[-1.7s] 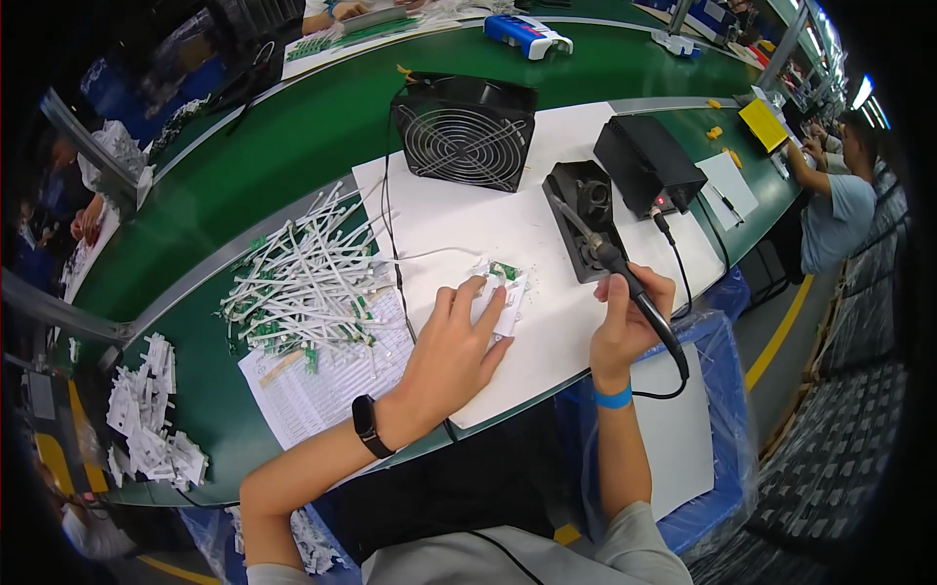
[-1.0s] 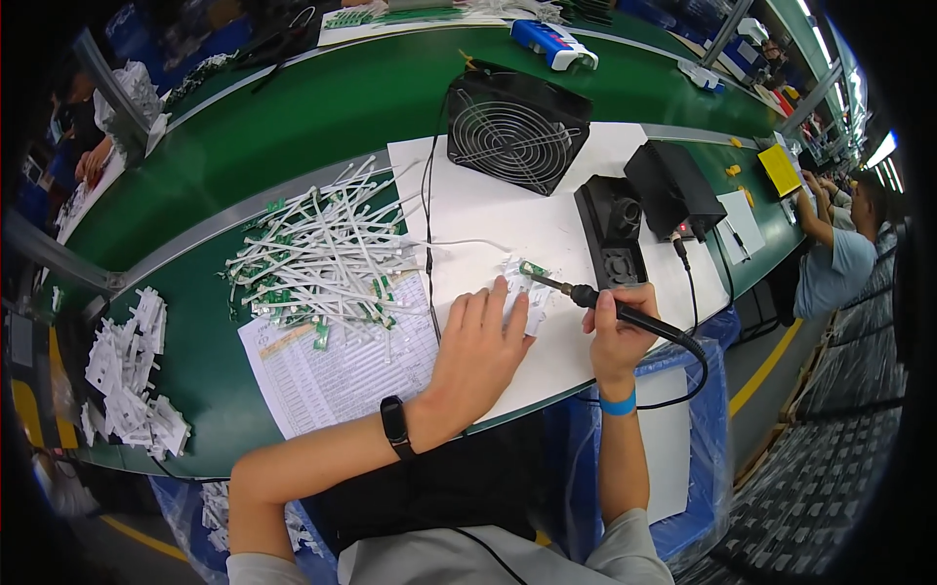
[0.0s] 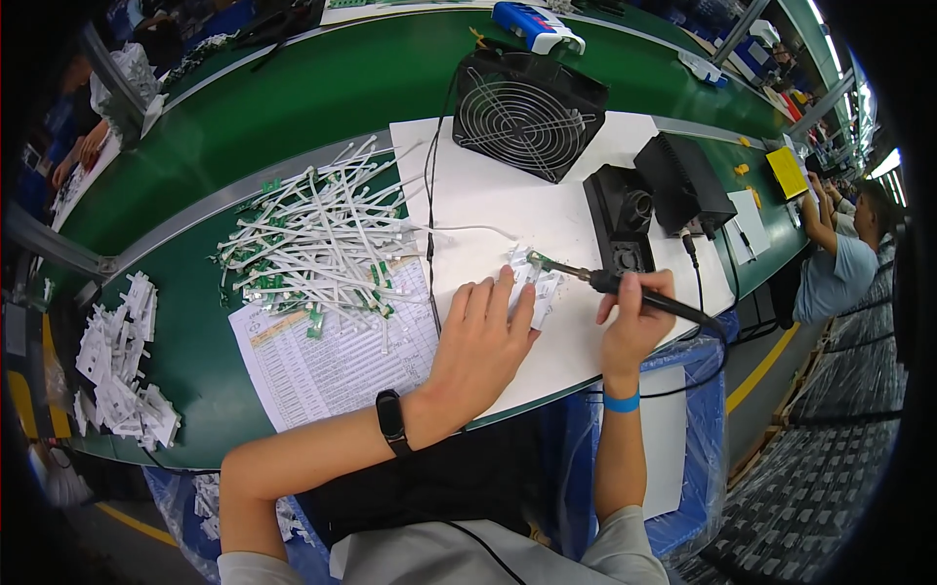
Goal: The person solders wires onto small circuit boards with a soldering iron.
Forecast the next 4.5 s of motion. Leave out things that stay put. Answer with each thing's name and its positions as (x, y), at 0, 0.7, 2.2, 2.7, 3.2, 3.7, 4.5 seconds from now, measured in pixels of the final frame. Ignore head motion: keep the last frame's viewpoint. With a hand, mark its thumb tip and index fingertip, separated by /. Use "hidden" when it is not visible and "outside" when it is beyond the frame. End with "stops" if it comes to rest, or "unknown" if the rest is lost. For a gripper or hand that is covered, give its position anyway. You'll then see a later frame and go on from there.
black soldering iron: (615, 284) (623, 300) (659, 213) (654, 205) stops
white plastic housing with wired circuit board: (531, 284) (529, 279) (528, 276) (483, 330) (217, 124) (98, 211) (98, 211)
white plastic housing: hidden hidden hidden hidden (150, 294) (156, 312) (170, 260)
left hand: (526, 331)/(528, 287) (517, 329)/(523, 285) (524, 331)/(526, 284) (505, 344)/(505, 288) (263, 138)/(221, 125) (153, 295)/(135, 288) (174, 304)/(130, 215)
right hand: (628, 268)/(631, 286) (639, 287)/(642, 303) (641, 203)/(649, 204) (617, 268)/(623, 274) (521, 346)/(527, 355) (233, 247)/(236, 231) (275, 208)/(276, 210)

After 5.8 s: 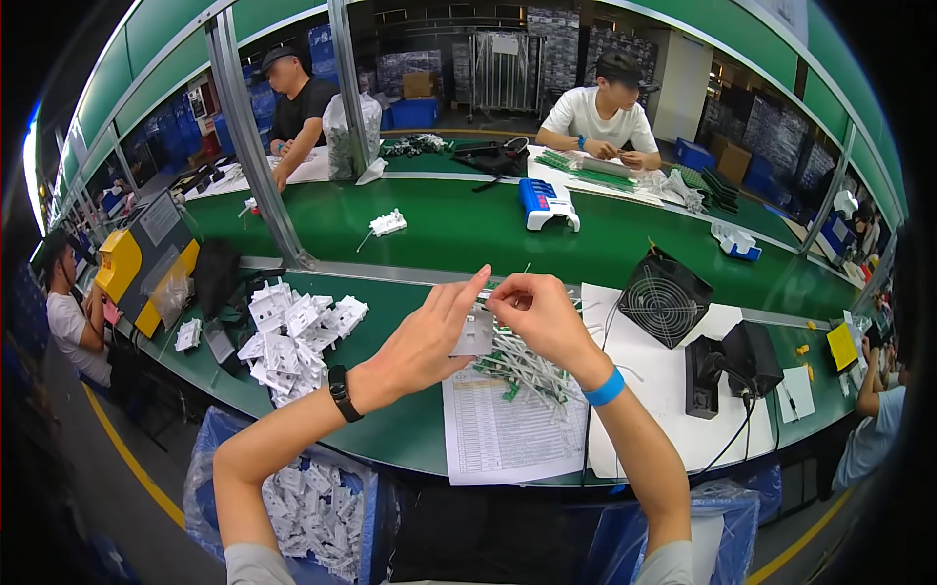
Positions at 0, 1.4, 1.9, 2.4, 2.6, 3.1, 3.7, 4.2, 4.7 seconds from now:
black soldering iron: (728, 369) (728, 369) (728, 369) (728, 369) (729, 368) (764, 390) (729, 406) (716, 417) (699, 423)
white plastic housing: (471, 331) (470, 348) (515, 316) (599, 414) (618, 417) (630, 410) (625, 409) stops
small green circuit board with white wire: (485, 300) (496, 337) (548, 324) (620, 420) (634, 427) (646, 410) stops
left hand: (468, 354)/(483, 264) (492, 341)/(492, 325) (538, 322)/(528, 316) (624, 412)/(611, 399) (639, 420)/(628, 403) (637, 416)/(643, 392) (623, 431)/(638, 414) (616, 426)/(633, 415) (614, 424)/(637, 413)
right hand: (491, 302)/(494, 301) (502, 333)/(503, 345) (554, 324)/(551, 337) (698, 388)/(705, 399) (717, 369)/(725, 366) (777, 392)/(774, 386) (732, 402)/(738, 404) (712, 412)/(722, 415) (704, 412)/(708, 417)

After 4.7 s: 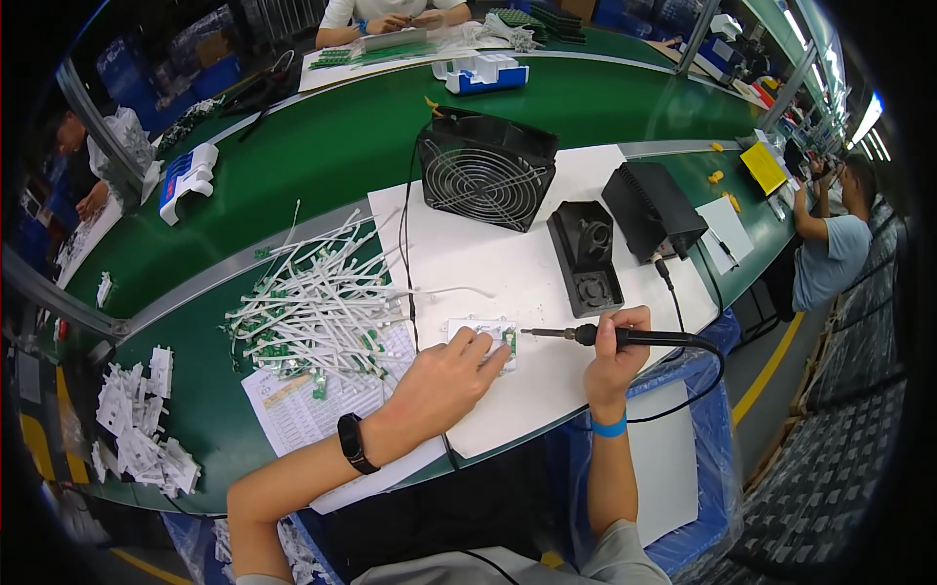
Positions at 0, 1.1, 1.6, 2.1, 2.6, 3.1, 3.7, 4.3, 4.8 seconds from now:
black soldering iron: (597, 335) (586, 332) (594, 350) (590, 349) (587, 348) (620, 341) (622, 340) (621, 334) (628, 321)
white plastic housing: (482, 341) (482, 342) (481, 343) (483, 342) (481, 340) (483, 347) (483, 356) (475, 364) (498, 347)
small green circuit board with white wire: (508, 339) (508, 340) (505, 343) (507, 343) (505, 341) (506, 345) (504, 351) (499, 359) (510, 329)
left hand: (474, 371)/(500, 347) (476, 371)/(501, 347) (479, 369)/(484, 358) (481, 367)/(486, 358) (483, 367)/(486, 357) (479, 361)/(487, 352) (471, 364)/(488, 353) (457, 389)/(486, 370) (500, 385)/(504, 344)
right hand: (601, 318)/(610, 323) (590, 314)/(600, 319) (592, 335)/(604, 337) (581, 335)/(593, 337) (580, 334)/(592, 336) (617, 323)/(622, 330) (622, 319)/(624, 324) (624, 316)/(625, 325) (628, 306)/(636, 309)

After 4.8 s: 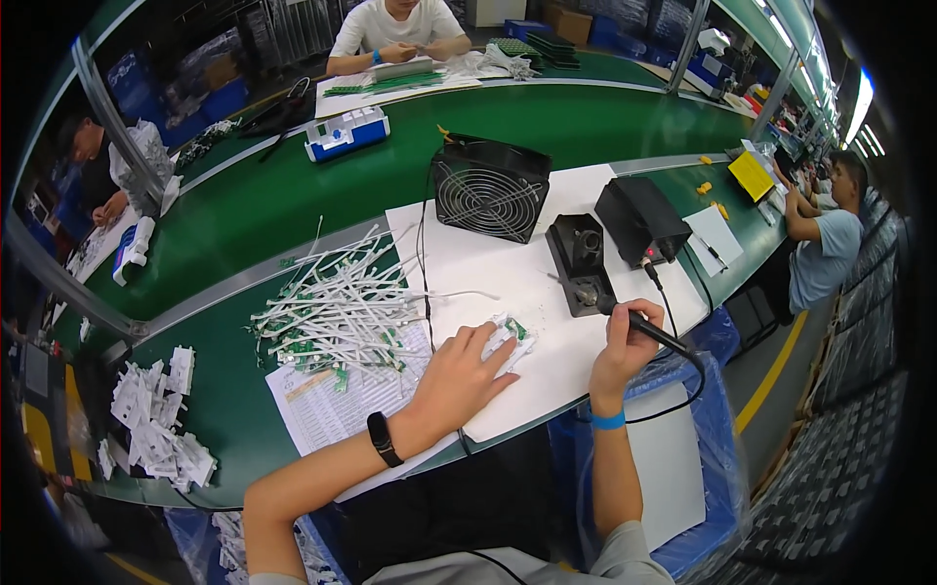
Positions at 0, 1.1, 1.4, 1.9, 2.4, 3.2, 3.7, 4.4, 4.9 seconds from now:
black soldering iron: (618, 310) (560, 343) (554, 341) (549, 341) (550, 341) (573, 347) (565, 346) (565, 345) (607, 345)
left hand: (508, 379)/(510, 341) (498, 384)/(493, 355) stops
right hand: (619, 302)/(627, 304) (581, 326)/(590, 341) (570, 325)/(583, 341) (562, 328)/(576, 342) (567, 325)/(578, 343) (599, 334)/(603, 346) (587, 331)/(594, 344) (593, 328)/(598, 347) (643, 327)/(639, 344)

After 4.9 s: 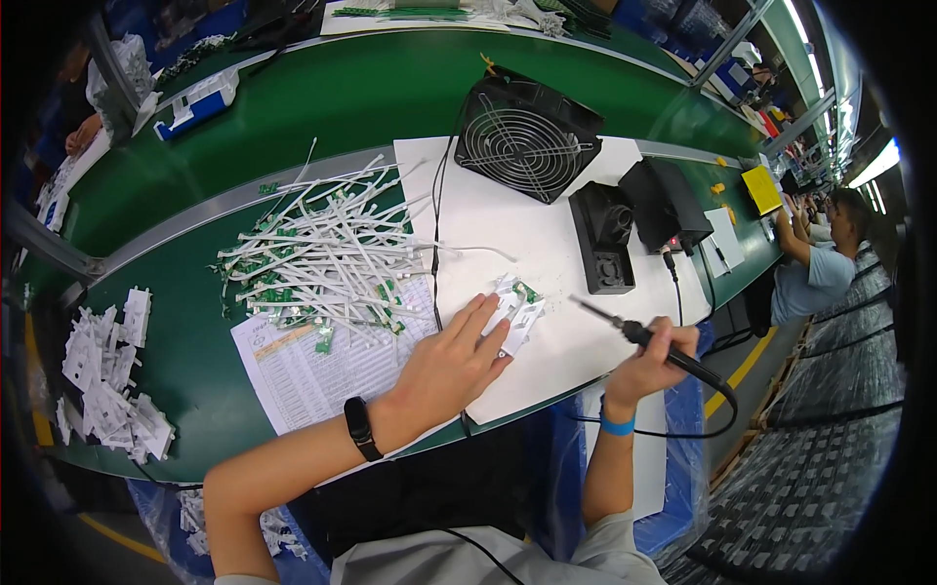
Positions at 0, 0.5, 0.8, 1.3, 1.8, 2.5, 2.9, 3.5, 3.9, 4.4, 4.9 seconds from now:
black soldering iron: (644, 336) (648, 226) (636, 222) (630, 221) (643, 229) stops
white plastic housing: (514, 310) (507, 317) (501, 317) (505, 324) (249, 142) (101, 187) stops
small green circuit board with white wire: (526, 291) (527, 293) (523, 291) (523, 294) (296, 139) hidden hidden hidden hidden hidden hidden
white plastic housing: hidden hidden hidden hidden (123, 316) (123, 316) (127, 319) (126, 234) (127, 268) (129, 288) (170, 327)
small green circuit board with white wire: hidden hidden hidden hidden hidden (321, 143) (229, 123) (212, 174) (203, 224) (220, 220) (245, 256)
left hand: (504, 358)/(500, 324) (504, 358)/(502, 325) (507, 360)/(501, 322) (518, 354)/(504, 320) (289, 157)/(268, 148) (168, 245)/(142, 224) (165, 306)/(141, 299) (131, 202)/(157, 204) (145, 227)/(207, 220) (153, 248)/(212, 235) (242, 278)/(253, 258)
right hand: (670, 320)/(661, 337) (648, 213)/(651, 225) (628, 217)/(634, 218) (616, 220)/(634, 210) (576, 279)/(585, 298) (295, 187)/(291, 177) (236, 128)/(238, 122) (216, 172)/(220, 169) (209, 217)/(216, 211) (226, 218)/(229, 207) (261, 269)/(251, 252)

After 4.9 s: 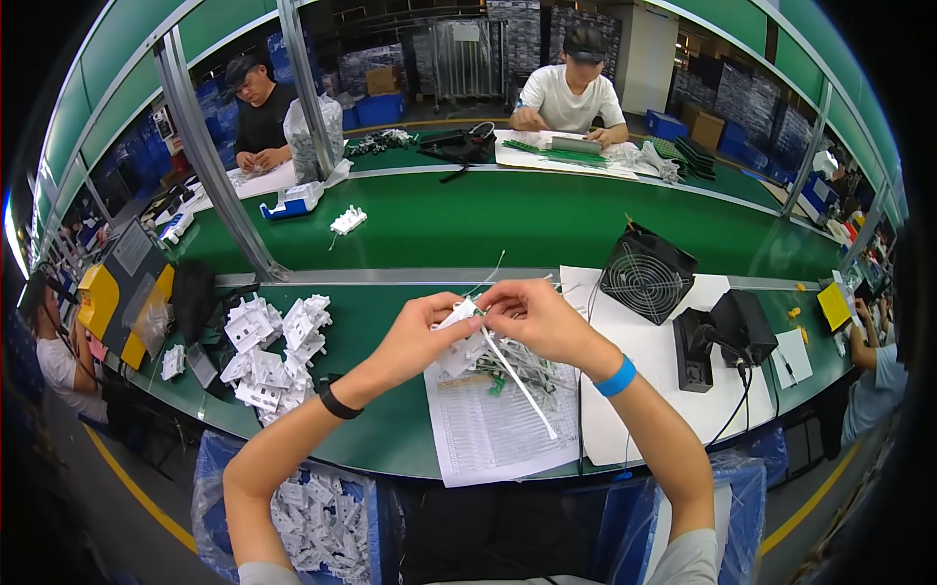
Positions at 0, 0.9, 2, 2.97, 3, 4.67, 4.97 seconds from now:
black soldering iron: (720, 341) (720, 341) (700, 381) (674, 383) stops
white plastic housing: (458, 320) (617, 373) (621, 380) (618, 380) (618, 380) hidden (617, 379)
small green circuit board with white wire: (479, 309) (625, 366) (623, 386) (623, 387) (623, 387) hidden (623, 386)
left hand: (477, 320)/(475, 313) (615, 372)/(617, 345) (600, 413)/(621, 394) stops
right hand: (489, 319)/(481, 308) (705, 353)/(703, 377) (710, 370)/(707, 377) (673, 373)/(682, 379) (673, 373)/(681, 380) (674, 374)/(681, 380) (680, 367)/(683, 375)

